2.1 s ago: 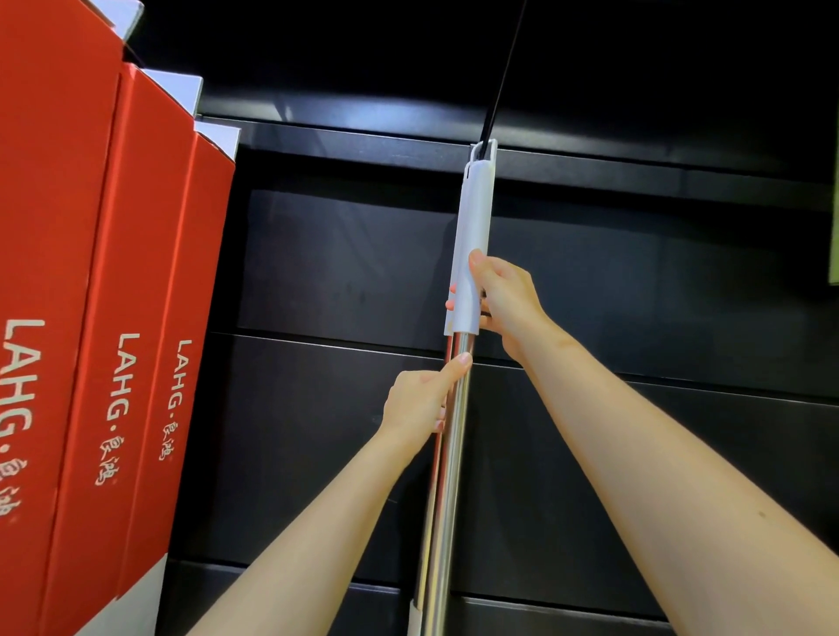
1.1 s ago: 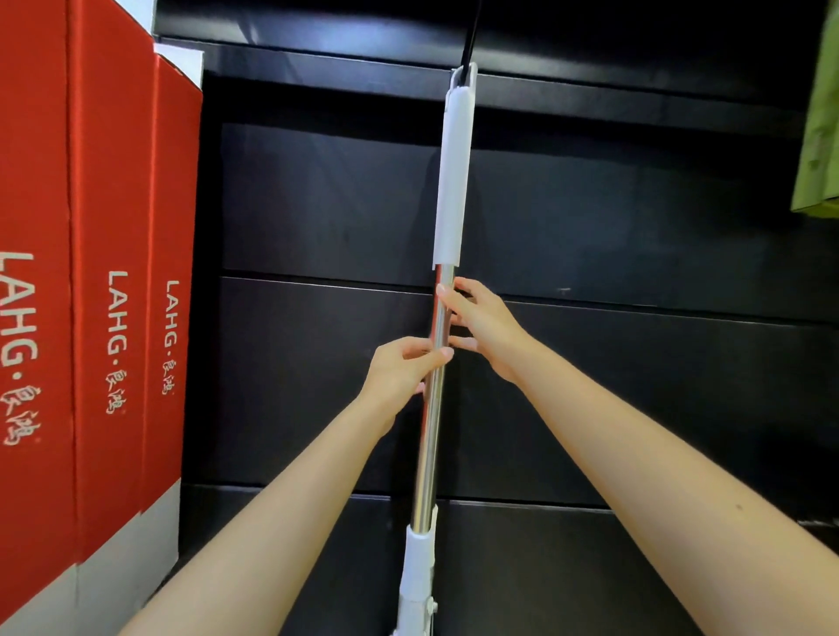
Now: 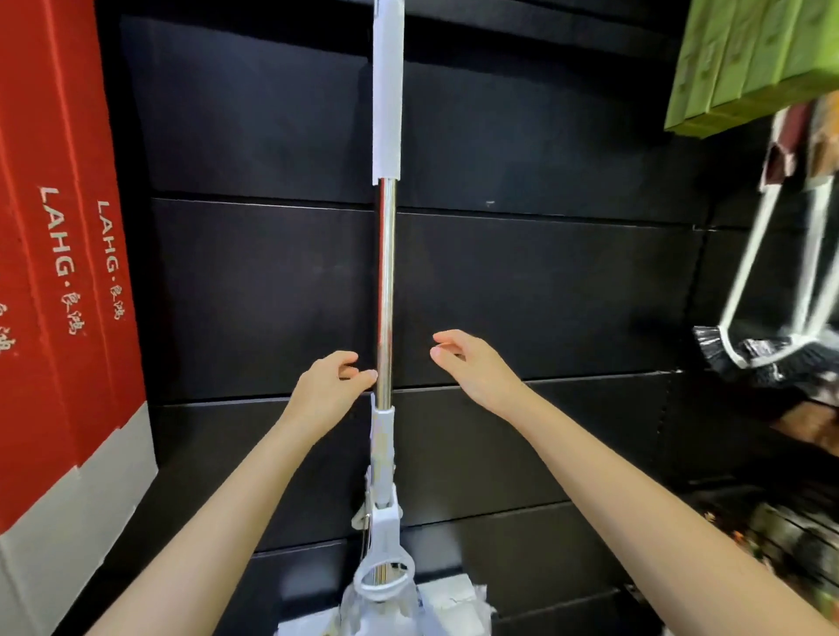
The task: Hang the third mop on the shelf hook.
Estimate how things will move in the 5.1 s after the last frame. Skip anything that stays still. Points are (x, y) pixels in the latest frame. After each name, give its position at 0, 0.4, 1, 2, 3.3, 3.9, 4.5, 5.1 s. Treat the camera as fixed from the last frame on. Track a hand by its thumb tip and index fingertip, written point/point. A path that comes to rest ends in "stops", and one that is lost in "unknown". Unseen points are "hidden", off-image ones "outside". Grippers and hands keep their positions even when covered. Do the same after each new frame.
left hand: (374, 370)/(356, 350) (456, 587)/(445, 539) outside unknown
right hand: (433, 346)/(431, 332) (617, 632)/(613, 580) unknown

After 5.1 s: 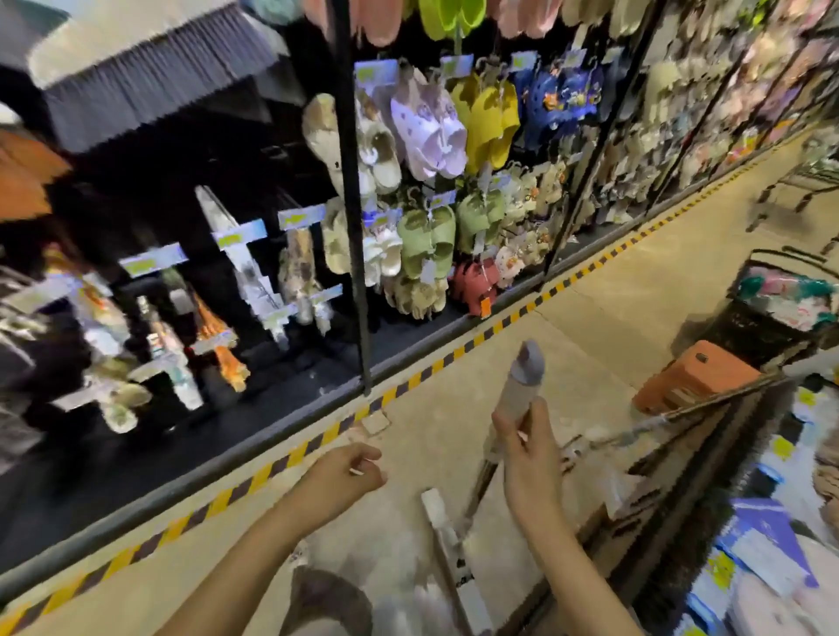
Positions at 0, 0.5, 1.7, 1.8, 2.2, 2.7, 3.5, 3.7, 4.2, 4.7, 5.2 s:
white and steel flat mop: (480, 490) (242, 554) hidden hidden hidden hidden hidden hidden hidden hidden hidden
left hand: (383, 470)/(380, 469) (205, 596)/(202, 560) unknown
right hand: (496, 411)/(501, 422) (30, 534)/(1, 535) unknown

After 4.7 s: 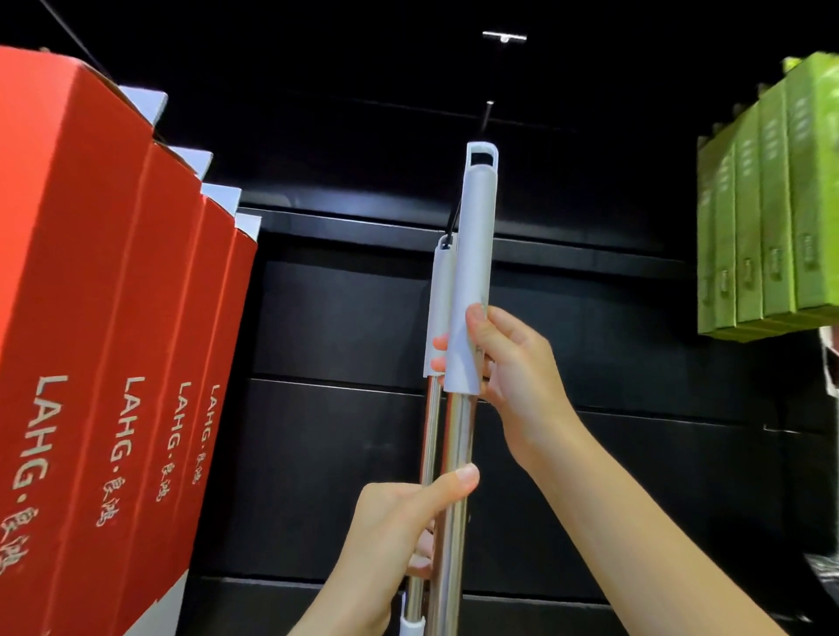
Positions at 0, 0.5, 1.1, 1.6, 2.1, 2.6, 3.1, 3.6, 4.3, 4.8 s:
white and steel flat mop: (450, 551) (470, 486) (455, 494) (440, 509) (425, 496) (424, 496) (426, 506) stops
left hand: (480, 475)/(461, 525) (493, 419)/(483, 472) (479, 427)/(478, 465) (460, 426)/(454, 464) (442, 422)/(431, 455) (441, 418)/(430, 448) (441, 419)/(437, 448) (442, 433)/(423, 429) (446, 439)/(441, 447) (414, 560)/(397, 505)
right hand: (466, 303)/(452, 309) (482, 251)/(467, 258) (467, 278)/(458, 286) (459, 296)/(445, 300) (445, 316)/(434, 321) (440, 324)/(433, 329) (440, 327)/(441, 326) (441, 335)/(436, 353) (443, 344)/(439, 352) (513, 535)/(516, 496)

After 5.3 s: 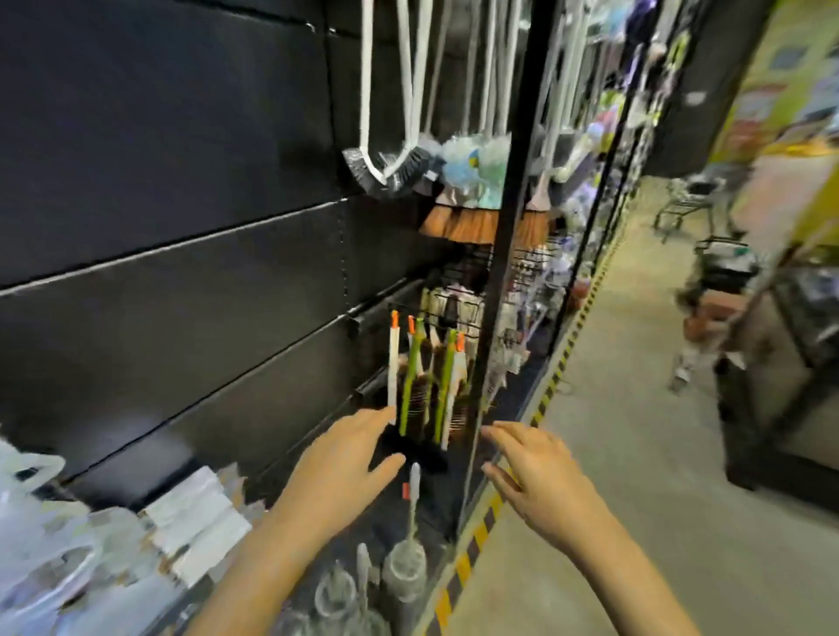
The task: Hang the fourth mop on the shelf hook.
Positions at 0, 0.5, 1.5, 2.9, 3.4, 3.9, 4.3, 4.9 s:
white and steel flat mop: (742, 312) (742, 312) (742, 312) (742, 312) (781, 247) (775, 246) (750, 230) (739, 213)
left hand: (408, 443)/(399, 390) (690, 498)/(669, 468) (751, 314)/(742, 306) (749, 227)/(743, 226) (748, 224)/(742, 223) (747, 227)/(739, 227) (725, 228)/(714, 227) (705, 242)/(693, 242)
right hand: (481, 458)/(475, 418) (805, 588)/(795, 568) (804, 357)/(801, 354) (782, 245)/(782, 245) (807, 229)/(825, 233) (792, 230)/(796, 231) (743, 219)/(750, 216) (721, 196)/(726, 191)

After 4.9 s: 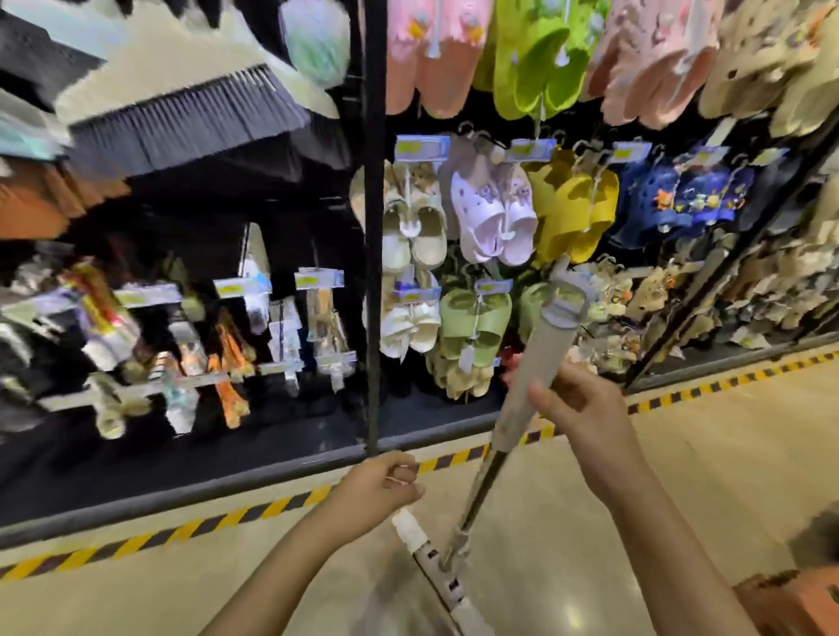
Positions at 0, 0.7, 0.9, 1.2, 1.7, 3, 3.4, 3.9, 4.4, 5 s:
white and steel flat mop: (480, 492) (27, 498) outside outside outside hidden outside outside hidden hidden
left hand: (424, 484)/(422, 457) outside outside outside unknown
right hand: (520, 381)/(516, 372) outside outside outside unknown

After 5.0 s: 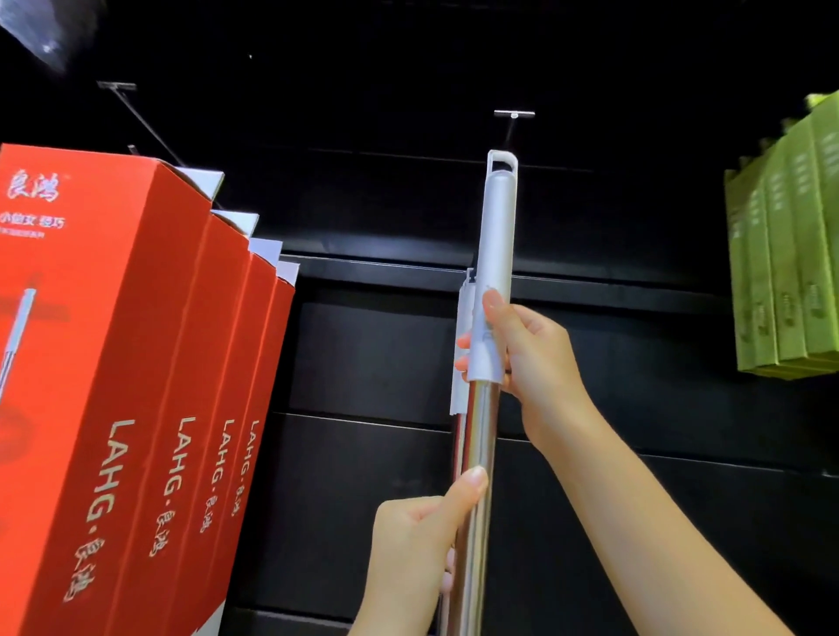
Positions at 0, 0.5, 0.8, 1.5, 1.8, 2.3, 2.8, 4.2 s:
white and steel flat mop: (472, 531) (472, 564) (476, 562) (466, 562) (462, 559) (464, 574) (461, 572) (463, 566)
left hand: (484, 481)/(466, 535) (488, 501)/(472, 551) (479, 501)/(475, 554) (471, 480)/(472, 517) (468, 470)/(465, 512) (468, 474)/(464, 504) (466, 473)/(475, 485) (466, 547)/(462, 535)
right hand: (487, 287)/(470, 307) (482, 319)/(472, 339) (479, 329)/(472, 348) (469, 349)/(465, 369) (468, 352)/(466, 372) (467, 356)/(465, 382) (468, 363)/(465, 382) (474, 456)/(471, 455)

